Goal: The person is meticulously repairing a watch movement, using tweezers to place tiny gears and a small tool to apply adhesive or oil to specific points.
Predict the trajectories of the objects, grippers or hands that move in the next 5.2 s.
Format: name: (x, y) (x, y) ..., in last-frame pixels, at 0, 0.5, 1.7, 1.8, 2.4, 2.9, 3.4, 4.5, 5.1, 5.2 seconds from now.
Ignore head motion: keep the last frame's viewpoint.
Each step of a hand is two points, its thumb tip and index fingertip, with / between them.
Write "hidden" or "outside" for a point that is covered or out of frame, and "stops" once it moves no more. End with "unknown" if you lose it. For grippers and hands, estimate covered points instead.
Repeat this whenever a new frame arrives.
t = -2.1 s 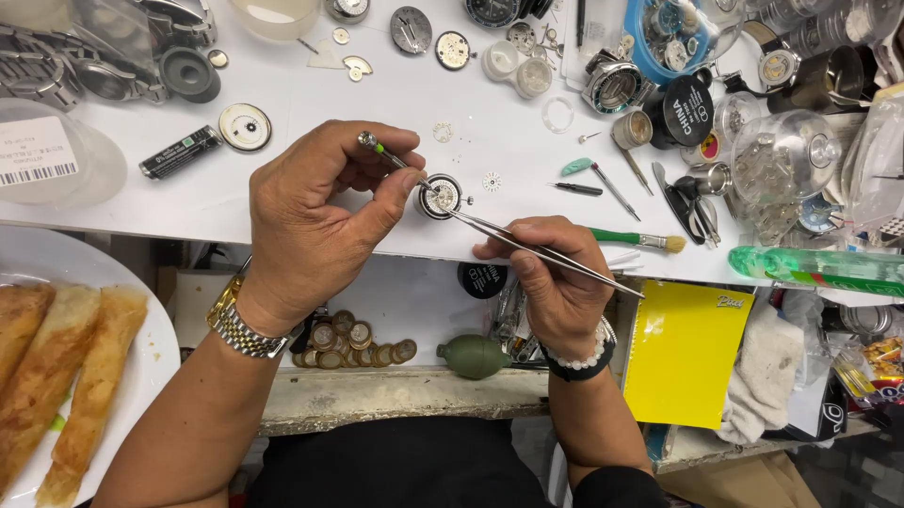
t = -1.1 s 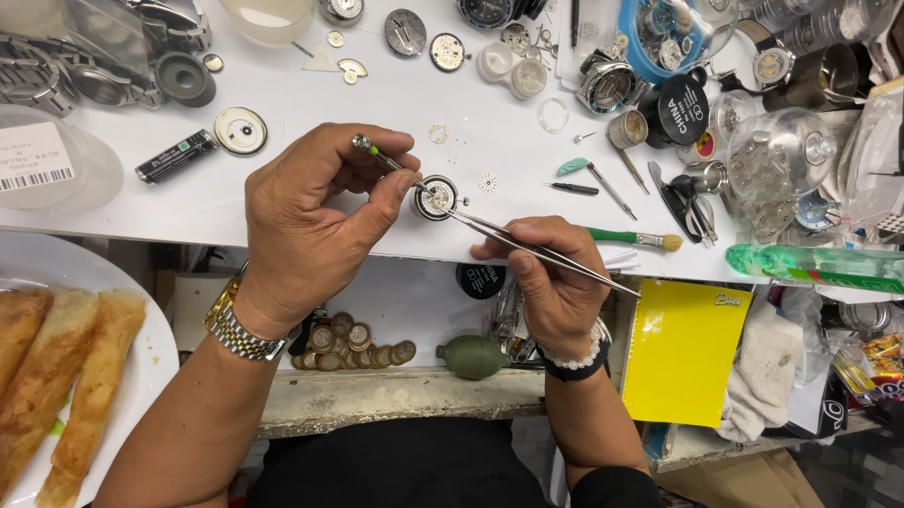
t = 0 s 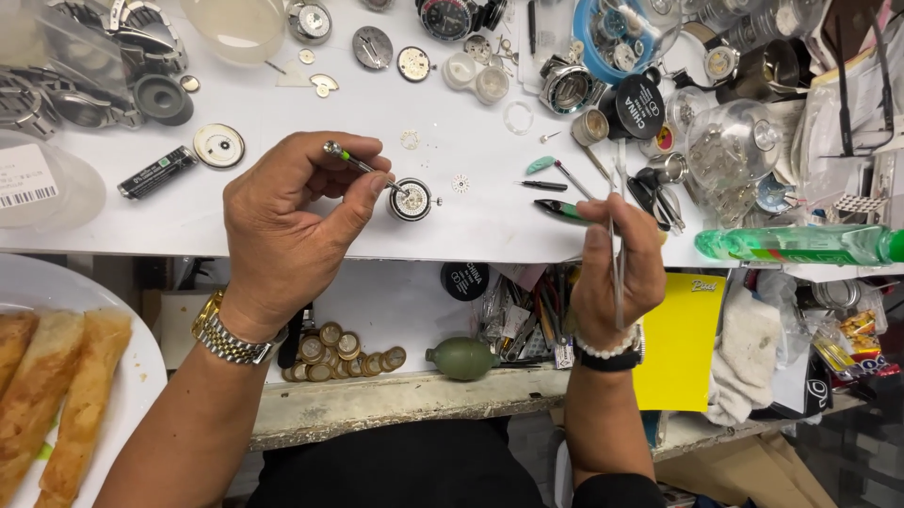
small screwdriver with green band: (363, 167) (329, 152) (347, 163) stops
metal tweezers: (616, 247) (489, 224) (587, 219) (589, 241) (544, 266) (524, 275) (523, 274) (520, 274) (519, 272) (519, 280)
small round metal watch plate: (410, 140) (410, 140) (478, 203) (491, 196) (471, 190) stops
left hand: (382, 172)/(370, 151) (343, 157)/(320, 129) (365, 163)/(343, 143) (361, 164)/(343, 143) (368, 163)/(347, 143) (367, 165)/(346, 146) (369, 167)/(352, 150) stops
right hand: (601, 228)/(615, 203) (469, 213)/(470, 193) (553, 212)/(552, 204) (552, 225)/(553, 214) (526, 251)/(529, 238) (510, 265)/(510, 253) (507, 261)/(511, 251) (504, 261)/(507, 254) (505, 259)/(503, 252) (505, 269)/(507, 262)

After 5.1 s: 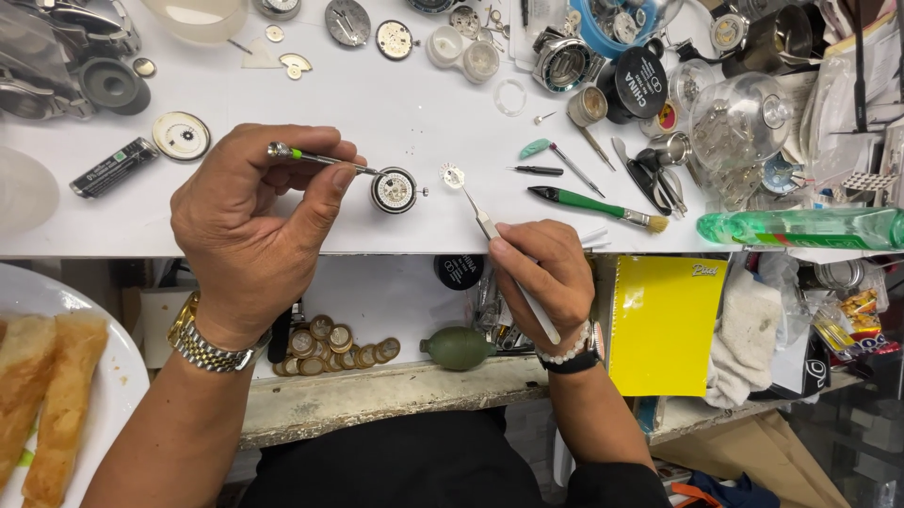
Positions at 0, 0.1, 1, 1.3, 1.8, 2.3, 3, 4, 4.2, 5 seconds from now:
small screwdriver with green band: (323, 159) (321, 161) (326, 168) (327, 167) (331, 168) (335, 169) (336, 170) (345, 177) (345, 176) (345, 165)
metal tweezers: (513, 265) (513, 273) (454, 295) (461, 288) (461, 284) (478, 283) (478, 266) (477, 265) (478, 269) (479, 232)
small round metal watch plate: (453, 178) (455, 181) (394, 191) stops
left hand: (346, 158)/(325, 139) (343, 160)/(322, 142) (348, 167)/(334, 146) (348, 168)/(334, 147) (352, 169)/(338, 148) (356, 170)/(343, 149) (357, 170)/(341, 149) (371, 181)/(355, 157) (369, 181)/(353, 157) (367, 170)/(353, 147)
right hand: (497, 251)/(495, 244) (498, 261)/(499, 255) (449, 277)/(438, 272) (452, 275)/(446, 271) (450, 269)/(443, 270) (458, 277)/(470, 259) (458, 266)/(464, 245) (455, 258)/(459, 238) (452, 257)/(457, 240) (462, 228)/(471, 207)

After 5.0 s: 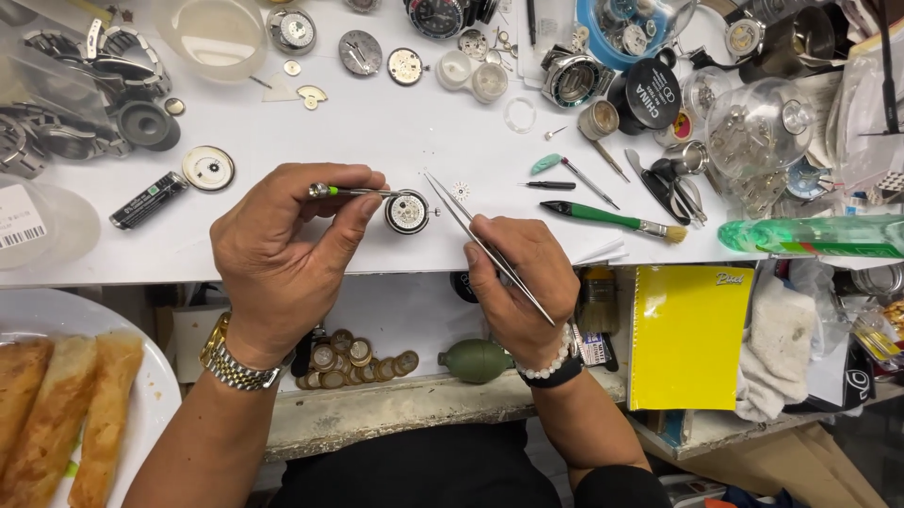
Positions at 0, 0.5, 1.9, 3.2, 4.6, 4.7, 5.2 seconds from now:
metal tweezers: (489, 248) (494, 251) (491, 275) (491, 276) (499, 281) (496, 282) (489, 275)
right hand: (473, 244)/(480, 225) (478, 250)/(484, 231) (472, 279)/(483, 258) (471, 278)/(482, 258) (475, 290)/(488, 271) (473, 285)/(480, 266) (471, 280)/(480, 261)

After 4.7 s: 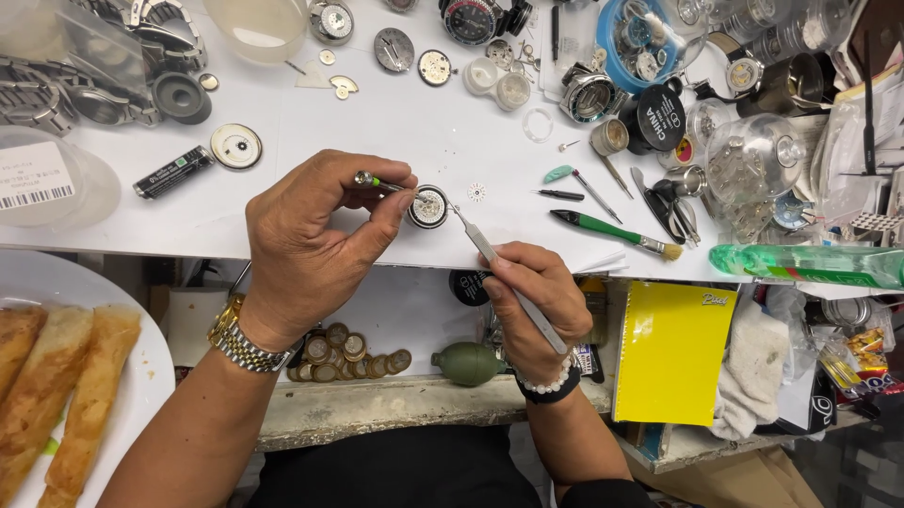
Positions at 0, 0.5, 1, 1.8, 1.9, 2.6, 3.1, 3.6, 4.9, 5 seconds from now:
metal tweezers: (510, 281) (503, 274) (503, 274) (504, 275) (513, 275) (509, 230) (510, 229) (509, 227) (504, 278) (505, 278)
right hand: (487, 282)/(497, 264) (483, 278)/(496, 259) (483, 279)/(497, 260) (484, 279)/(501, 259) (494, 278)/(510, 257) (493, 223)/(505, 205) (492, 222)/(502, 205) (491, 220)/(501, 205) (485, 278)/(497, 259) (488, 278)/(498, 260)

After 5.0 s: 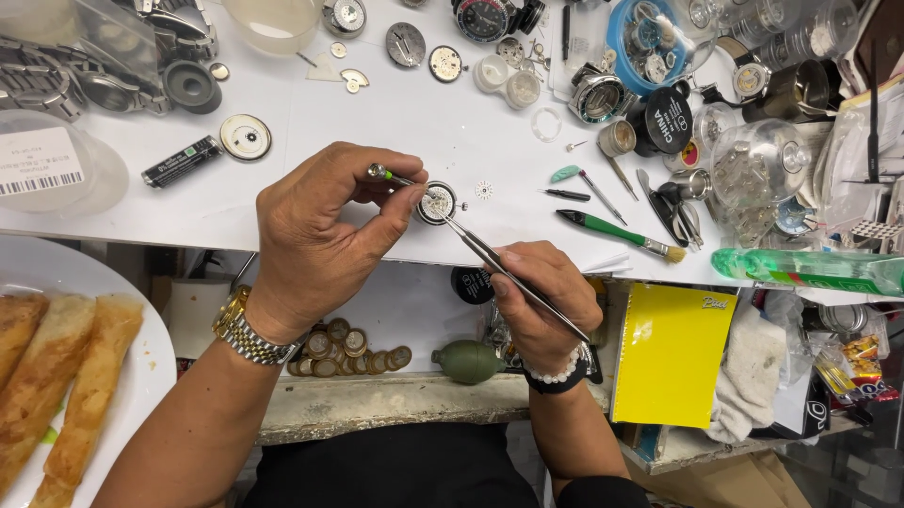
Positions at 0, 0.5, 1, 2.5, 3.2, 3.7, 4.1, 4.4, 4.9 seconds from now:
metal tweezers: (511, 277) (534, 256) (526, 266) (529, 276) (519, 280) (519, 280) (517, 278) (517, 278) (535, 268)
right hand: (494, 277)/(505, 259) (518, 257)/(537, 232) (513, 267)/(523, 247) (520, 287)/(521, 266) (497, 280)/(511, 260) (495, 279)/(509, 259) (498, 280)/(509, 260) (498, 280)/(508, 261) (513, 259)/(531, 239)

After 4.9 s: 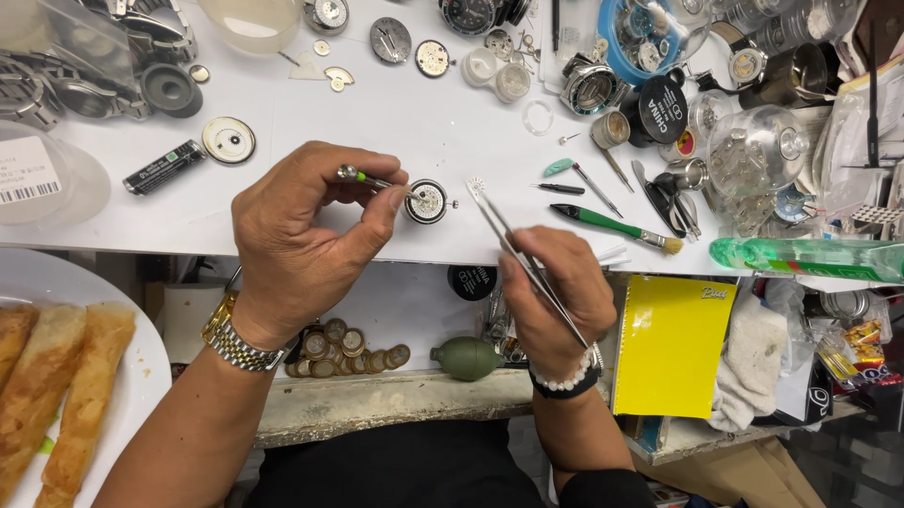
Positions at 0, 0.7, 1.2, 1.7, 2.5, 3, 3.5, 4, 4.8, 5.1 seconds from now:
metal tweezers: (527, 265) (504, 219) (501, 217) (521, 232) (509, 265) (500, 262) (501, 262) (517, 219) (505, 236) (507, 238)
right hand: (505, 256)/(522, 236) (485, 214)/(495, 194) (483, 213)/(491, 193) (504, 228)/(515, 208) (488, 261)/(500, 247) (482, 263)/(496, 246) (482, 263)/(496, 246) (500, 210)/(508, 195) (487, 227)/(490, 212) (488, 230)/(495, 216)

